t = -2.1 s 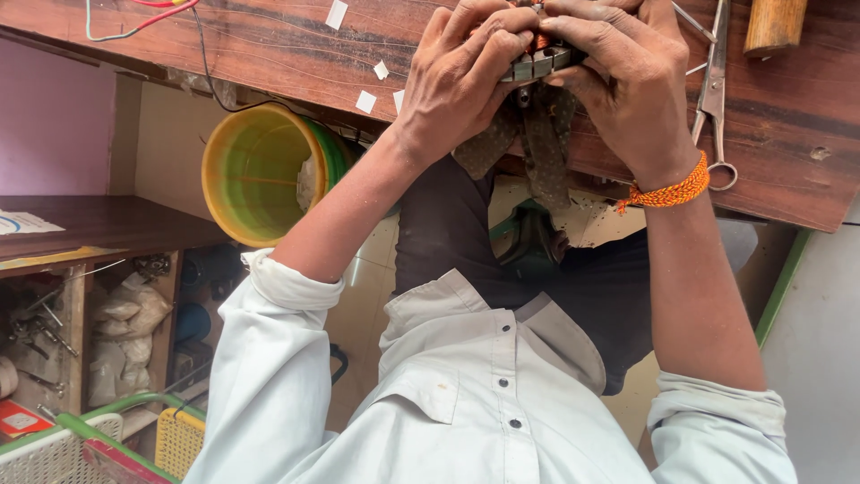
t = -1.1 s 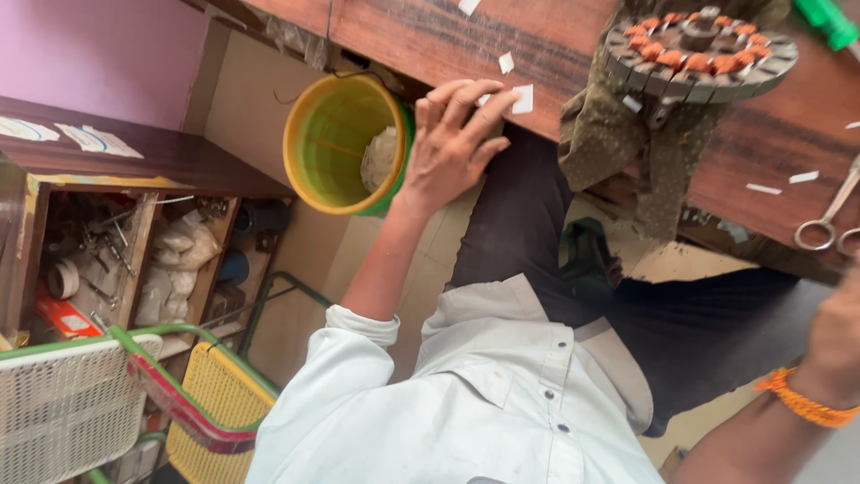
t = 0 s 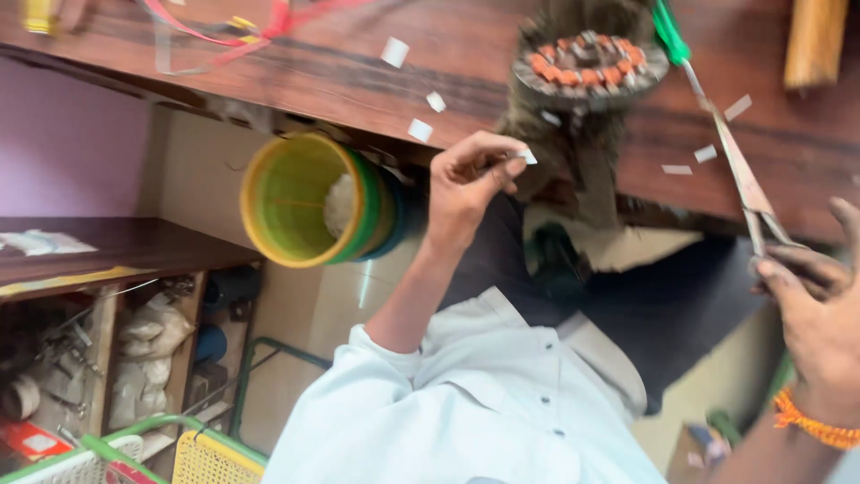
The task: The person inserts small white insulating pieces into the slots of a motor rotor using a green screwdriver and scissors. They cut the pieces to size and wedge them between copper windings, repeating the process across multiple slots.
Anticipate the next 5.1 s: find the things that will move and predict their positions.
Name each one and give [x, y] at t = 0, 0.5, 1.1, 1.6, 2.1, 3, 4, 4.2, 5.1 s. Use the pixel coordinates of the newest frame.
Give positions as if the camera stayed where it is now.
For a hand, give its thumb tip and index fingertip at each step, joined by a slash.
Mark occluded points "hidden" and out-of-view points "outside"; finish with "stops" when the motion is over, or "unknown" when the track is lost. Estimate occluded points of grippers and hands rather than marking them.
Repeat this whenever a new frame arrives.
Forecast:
steel scissors: [752, 195] [598, 268] [601, 261] [599, 257] [598, 263] [700, 245] [597, 255] [581, 270] [581, 265]
small white insulating paper piece: [527, 156] [598, 216] [589, 216] [584, 217] [579, 220] [581, 264] [571, 217] [565, 217] [557, 208]
left hand: [521, 163]/[521, 147] [596, 206]/[600, 200] [584, 206]/[588, 206] [575, 206]/[577, 209] [571, 210]/[573, 214] [578, 272]/[587, 239] [567, 213]/[571, 202] [562, 209]/[565, 205] [558, 193]/[558, 196]
right hand: [760, 267]/[829, 211] [564, 358]/[551, 296] [593, 354]/[580, 310] [604, 354]/[587, 308] [604, 359]/[599, 321] [596, 271]/[619, 256] [568, 335]/[562, 282] [565, 357]/[552, 295] [566, 344]/[567, 315]

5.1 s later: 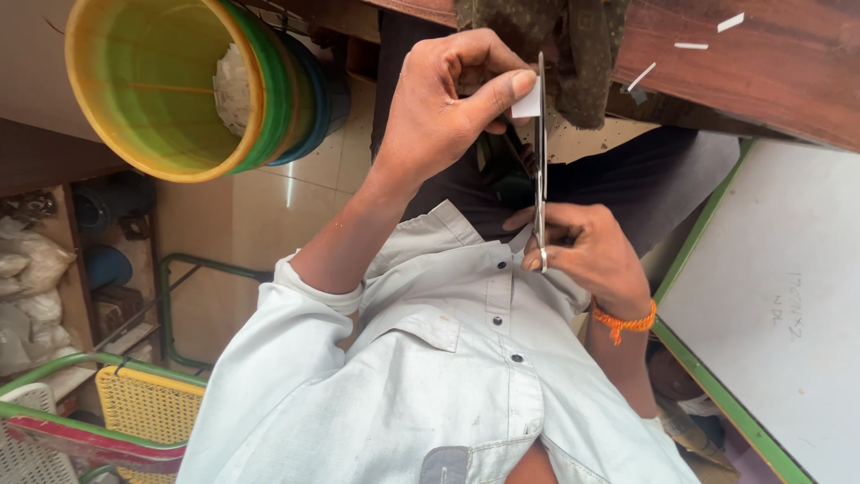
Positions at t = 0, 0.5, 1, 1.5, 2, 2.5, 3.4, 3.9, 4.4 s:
steel scissors: [542, 168] [579, 159] [536, 170] [727, 139] outside stops
small white insulating paper piece: [527, 97] [528, 79] [531, 106] [525, 76] [535, 144] [554, 144] [580, 109] [609, 115] [557, 151]
left hand: [529, 74]/[527, 79] [519, 86]/[520, 46] [528, 92]/[535, 85] [515, 72]/[528, 39] [523, 141]/[534, 133] [545, 145]/[545, 138] [582, 123]/[583, 95] [591, 120]/[608, 102] [545, 149]/[546, 141]
right hand: [521, 260]/[520, 224] [511, 260]/[509, 176] [501, 263]/[499, 209] [652, 219]/[658, 177] [782, 68]/[804, 30] [556, 143]/[567, 136] [610, 114]/[597, 103] [603, 111]/[629, 101] [545, 147]/[578, 151]

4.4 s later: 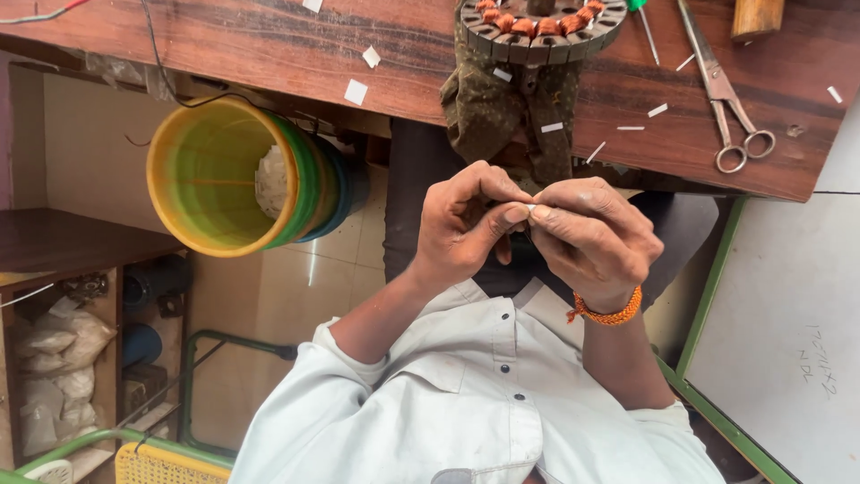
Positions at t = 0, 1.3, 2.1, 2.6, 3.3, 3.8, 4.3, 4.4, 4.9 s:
round motor rotor with copper windings: [540, 24] hidden outside [576, 33] [551, 28] [594, 31] [595, 17] stops
small white insulating paper piece: [531, 210] [527, 218] [669, 157] [613, 30] [587, 36] [614, 47] [614, 41] stops
left hand: [522, 209]/[522, 203] [526, 226]/[525, 209] [544, 25]/outside [576, 49]/[571, 4] [562, 40]/[551, 16] [594, 60]/[599, 13] [598, 65]/[589, 18] [595, 66]/[586, 20] [594, 73]/[577, 39]
right hand: [522, 207]/[544, 208] [543, 214]/[542, 217] [671, 159]/[683, 150] [630, 25]/[629, 22] [598, 31]/[610, 17] [634, 38]/[635, 40] [610, 59]/[620, 44] [622, 61]/[637, 51] [624, 56]/[626, 38]

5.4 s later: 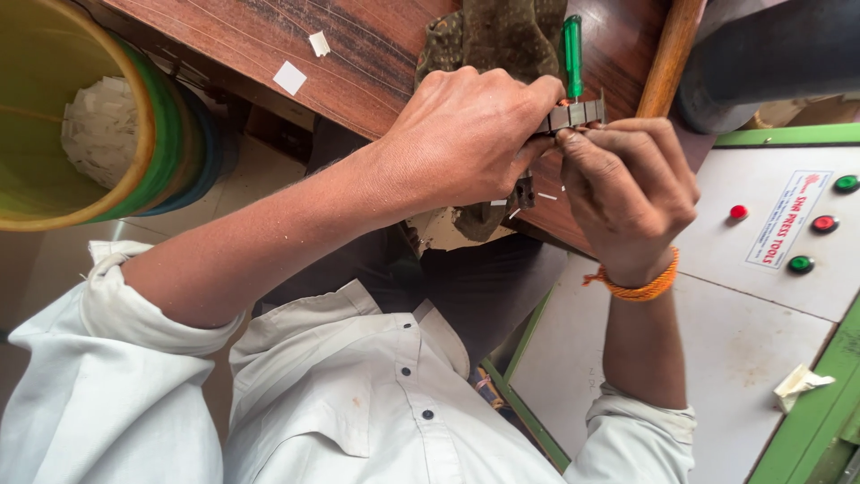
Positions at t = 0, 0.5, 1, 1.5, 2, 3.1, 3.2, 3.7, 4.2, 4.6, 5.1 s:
round motor rotor with copper windings: [562, 116] [545, 121] [509, 155] [486, 177] [486, 166] [494, 156] [494, 155] [505, 161] [530, 128] [521, 156] [549, 130]
small white insulating paper piece: [562, 133] [554, 140] [525, 160] [496, 188] [493, 189] [505, 205] [504, 206] [514, 177] [509, 154] [486, 169] [497, 149]
left hand: [539, 147]/[528, 111] [532, 143]/[522, 121] [512, 171]/[544, 123] [490, 200]/[501, 126] [483, 194]/[487, 149] [474, 216]/[490, 174] [470, 215]/[489, 174] [474, 196]/[508, 143] [494, 163]/[511, 123] [478, 174]/[478, 128] [491, 144]/[527, 122]
right hand: [569, 147]/[577, 136] [565, 141]/[571, 139] [529, 167]/[532, 166] [480, 192]/[528, 127] [489, 198]/[522, 149] [494, 193]/[513, 186] [492, 192]/[512, 186] [501, 187]/[537, 150] [523, 152]/[542, 104] [557, 175]/[565, 155] [534, 178]/[506, 166]

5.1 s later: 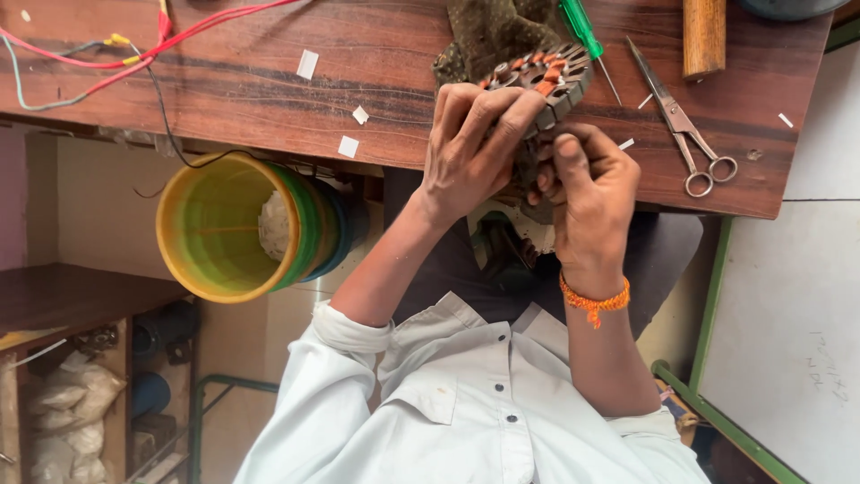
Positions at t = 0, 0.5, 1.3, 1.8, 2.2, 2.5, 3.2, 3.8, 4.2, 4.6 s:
round motor rotor with copper windings: [535, 91] [535, 96] [557, 89] stops
steel scissors: [676, 117] [676, 117] [676, 117] [676, 117] [671, 126] [678, 148] [601, 169] [597, 168] [651, 173] [693, 106]
small white insulating paper piece: [528, 128] [537, 108] [563, 225] [577, 132] [570, 110] [569, 88] [580, 98] [582, 95] [585, 87] [581, 81]
left hand: [526, 126]/[541, 93] [519, 157]/[537, 104] [549, 221]/[559, 209] [577, 127]/[574, 117] [572, 100]/[577, 86] [569, 78]/[571, 68] [574, 89]/[579, 82] [573, 84]/[580, 83] [579, 71]/[587, 71] [579, 67]/[585, 40]
right hand: [566, 140]/[546, 139] [568, 135]/[550, 133] [569, 217]/[566, 241] [627, 182]/[603, 185] [708, 178]/[722, 179] [689, 217]/[722, 178] [573, 270]/[573, 204] [580, 267]/[565, 209] [618, 251]/[615, 211] [714, 156]/[731, 122]

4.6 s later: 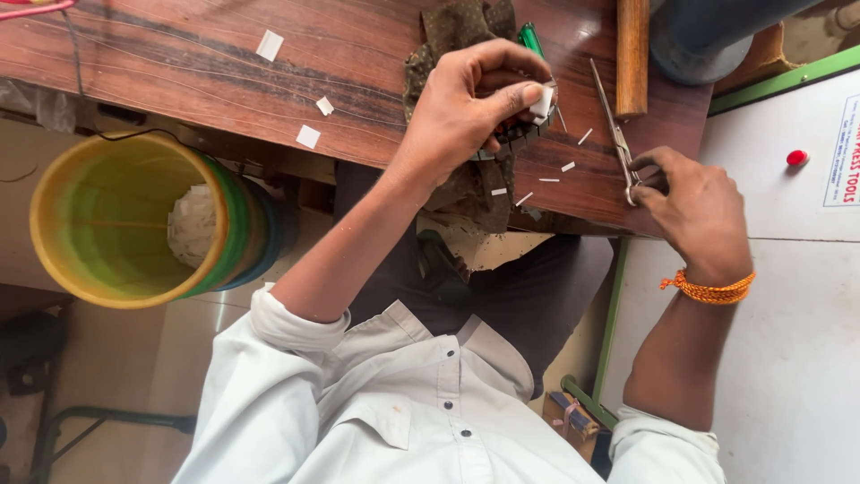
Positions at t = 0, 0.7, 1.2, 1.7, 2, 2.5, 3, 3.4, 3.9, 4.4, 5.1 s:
steel scissors: [621, 141] [620, 90] stops
small white insulating paper piece: [543, 101] [573, 103] [563, 124] [571, 123] [584, 111] [594, 102] [584, 109] [567, 113] [578, 122] [582, 150] [556, 158]
left hand: [543, 87]/[548, 65] [557, 116]/[565, 91] [558, 125]/[563, 113] [560, 128]/[562, 115] [571, 123]/[577, 103] [572, 107]/[578, 90] [577, 112]/[577, 99] [562, 115]/[555, 109] [569, 124]/[572, 109] [572, 172]/[584, 133] [565, 161]/[548, 148]
right hand: [633, 186]/[646, 159] [577, 106]/[594, 99] [568, 121]/[578, 131] [577, 118]/[588, 106] [594, 114]/[589, 104] [603, 99]/[617, 76] [580, 103]/[596, 107] [570, 112]/[582, 100] [579, 116]/[590, 108] [594, 150]/[588, 150] [569, 156]/[558, 164]

